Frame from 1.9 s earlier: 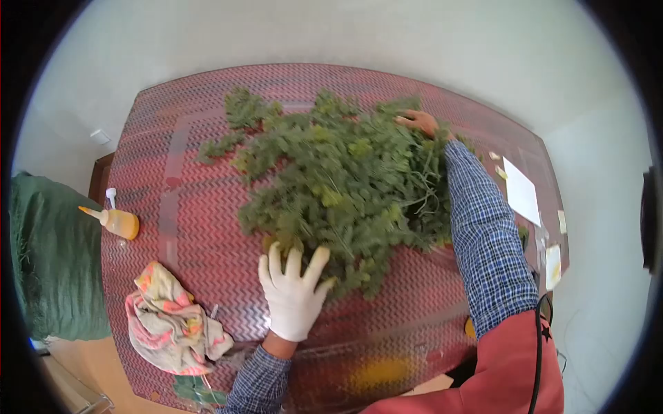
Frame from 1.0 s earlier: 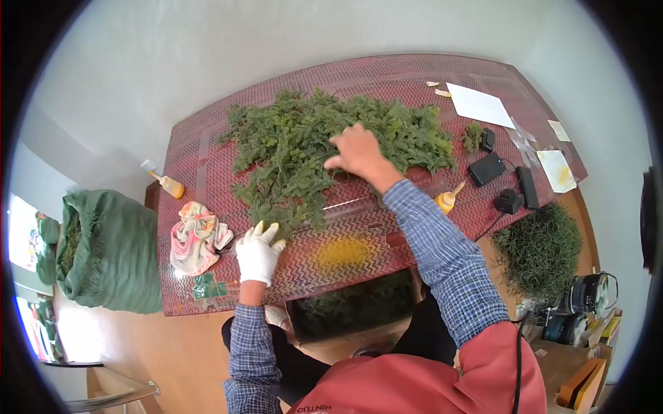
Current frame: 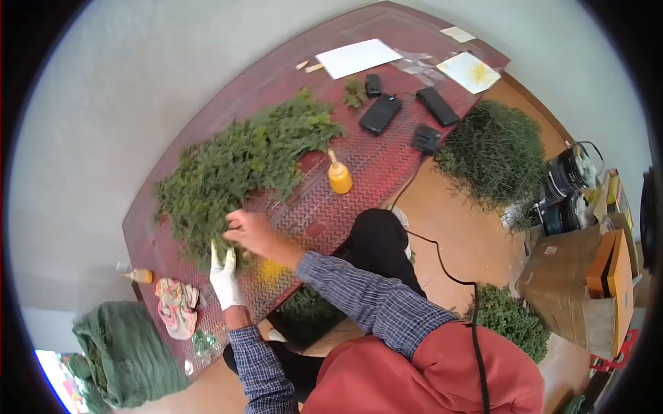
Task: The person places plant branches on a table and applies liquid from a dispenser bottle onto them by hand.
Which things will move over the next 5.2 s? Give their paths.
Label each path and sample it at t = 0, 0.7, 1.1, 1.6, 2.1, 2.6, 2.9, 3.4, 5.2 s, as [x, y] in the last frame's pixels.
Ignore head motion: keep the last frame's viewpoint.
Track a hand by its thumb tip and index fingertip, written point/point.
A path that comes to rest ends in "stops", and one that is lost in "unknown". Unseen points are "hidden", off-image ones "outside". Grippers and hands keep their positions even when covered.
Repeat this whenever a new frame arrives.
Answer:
green fir sprig: [234, 244] [274, 272] [273, 287] hidden hidden hidden hidden hidden hidden
green fir sprig with thin stem: hidden hidden hidden [264, 175] [267, 176] [270, 179] [263, 187] [259, 188] hidden
left hand: [230, 250]/[217, 237] [262, 281]/[259, 265] [274, 292]/[263, 279] [255, 194]/[249, 204] [248, 225]/[247, 227] [265, 222]/[263, 222] [198, 216]/[196, 209] [236, 191]/[228, 173] [279, 276]/[269, 265]
right hand: [226, 234]/[231, 218] [267, 257]/[263, 254] [278, 298]/[275, 290] [257, 154]/[265, 151] [259, 158]/[268, 154] [261, 162]/[270, 157] [251, 162]/[247, 170] [244, 159]/[234, 167] [457, 82]/[453, 79]

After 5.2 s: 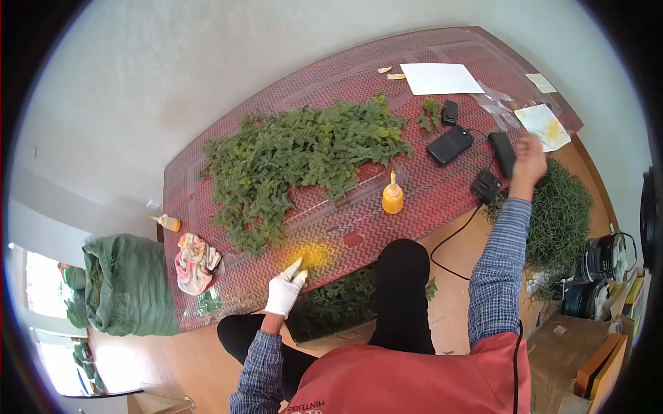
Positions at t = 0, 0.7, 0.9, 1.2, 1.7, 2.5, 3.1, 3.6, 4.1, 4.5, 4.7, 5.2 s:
yellow squeeze bottle with long nozzle: [393, 198] [392, 196] [382, 203] [358, 239] [344, 232] [378, 208] [311, 236] [322, 248] [321, 248] [320, 248] [335, 245] [331, 267]
green fir sprig: hidden [323, 218] [300, 258] [285, 264] [275, 266] [300, 262] [305, 265] stops
left hand: [304, 273]/[298, 259] [314, 234]/[305, 229] [287, 272]/[278, 263] [277, 274]/[274, 268] [305, 291]/[313, 283] [296, 276]/[290, 266] [292, 277]/[292, 264] [306, 288]/[299, 270] [318, 290]/[300, 267] [323, 293]/[309, 269] stops
right hand: [532, 139]/[528, 134] [383, 203]/[396, 184] [382, 193]/[382, 182] [363, 212]/[348, 221] [364, 241]/[345, 202] [386, 204]/[368, 197] [311, 236]/[302, 233] [316, 250]/[312, 242] [316, 251]/[311, 244] [317, 250]/[312, 245] [329, 247]/[325, 240] [319, 269]/[320, 265]

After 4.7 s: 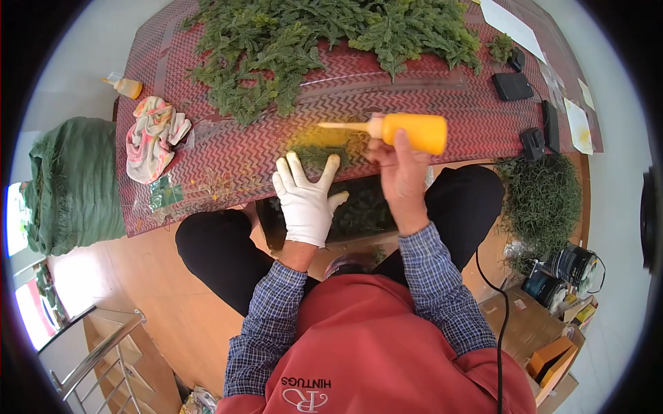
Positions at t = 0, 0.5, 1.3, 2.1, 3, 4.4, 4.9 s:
yellow squeeze bottle with long nozzle: [410, 131] [390, 160] [389, 157] [431, 153] [431, 147] [408, 150] [436, 150]
right hand: [396, 131]/[389, 120] [367, 159]/[367, 153] [366, 157]/[366, 152] [418, 148]/[411, 144] [415, 144]/[408, 142] [390, 147]/[383, 144] [425, 145]/[416, 142]

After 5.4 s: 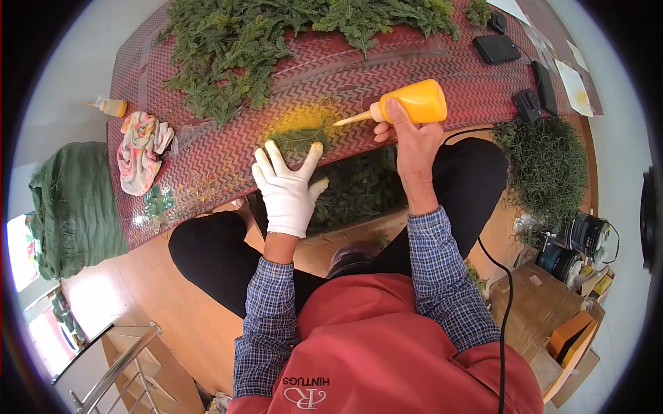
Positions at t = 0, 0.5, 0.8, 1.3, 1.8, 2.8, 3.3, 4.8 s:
yellow squeeze bottle with long nozzle: [411, 105] [445, 83] [483, 81] [467, 78] [469, 81] [391, 103] [355, 116] [391, 121]
green fir sprig: [297, 140] [303, 137] [319, 148] hidden hidden hidden hidden hidden
green fir sprig: hidden hidden hidden [225, 110] [260, 147] [286, 143] [292, 141] [292, 141]
right hand: [392, 102]/[387, 100] [430, 75]/[419, 73] [477, 71]/[463, 66] [473, 69]/[457, 66] [474, 72]/[457, 68] [376, 100]/[366, 102] [336, 118]/[333, 117] [371, 122]/[367, 119]

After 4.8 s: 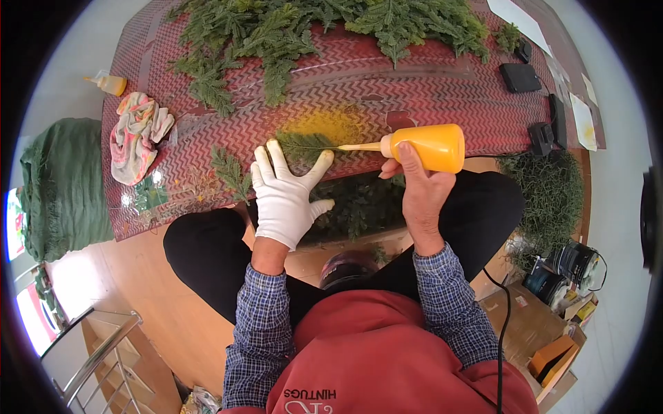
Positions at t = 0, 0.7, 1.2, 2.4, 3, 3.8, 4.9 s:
yellow squeeze bottle with long nozzle: [425, 147] [404, 138] [443, 147] [428, 145] [473, 157] [488, 159] [475, 151]
green fir sprig: [231, 174] [231, 174] [231, 174] [231, 174] [231, 174] [231, 174] [299, 165]
right hand: [404, 145]/[399, 139] [381, 137]/[377, 133] [425, 142]/[415, 138] [410, 142]/[403, 137] [459, 149]/[448, 144] [486, 150]/[468, 143] [471, 145]/[455, 139]

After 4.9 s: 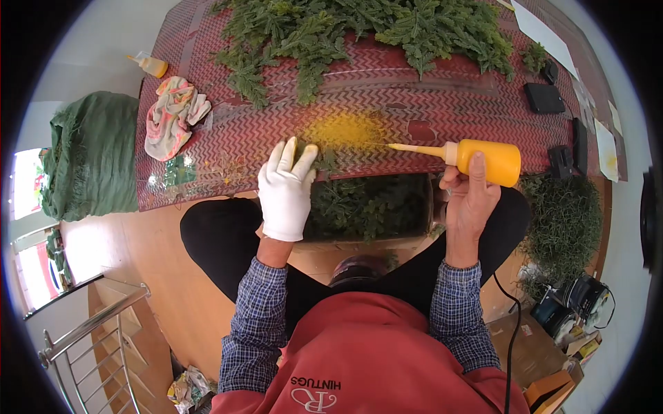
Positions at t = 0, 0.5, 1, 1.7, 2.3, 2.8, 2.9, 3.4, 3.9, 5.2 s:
yellow squeeze bottle with long nozzle: [485, 161] [486, 161] [461, 143] [434, 122] [463, 129] [458, 126] [460, 127] [468, 130] [466, 130] [427, 132]
green fir sprig: [321, 159] [338, 148] [332, 148] [327, 133] [332, 134] [321, 127] [321, 127] [343, 130] [331, 136] [331, 136]
left hand: [310, 170]/[311, 149] [321, 163]/[320, 134] [357, 191]/[344, 149] [337, 170]/[330, 135] [314, 150]/[318, 129] [281, 115]/[278, 108] [283, 119]/[276, 106] [317, 141]/[332, 120] [335, 178]/[328, 142] [356, 177]/[352, 137]
right hand: [481, 154]/[467, 148] [481, 155]/[467, 149] [453, 137]/[440, 133] [434, 115]/[418, 114] [466, 122]/[448, 118] [461, 120]/[444, 116] [463, 120]/[445, 116] [471, 122]/[454, 119] [466, 124]/[448, 118] [411, 126]/[407, 124]

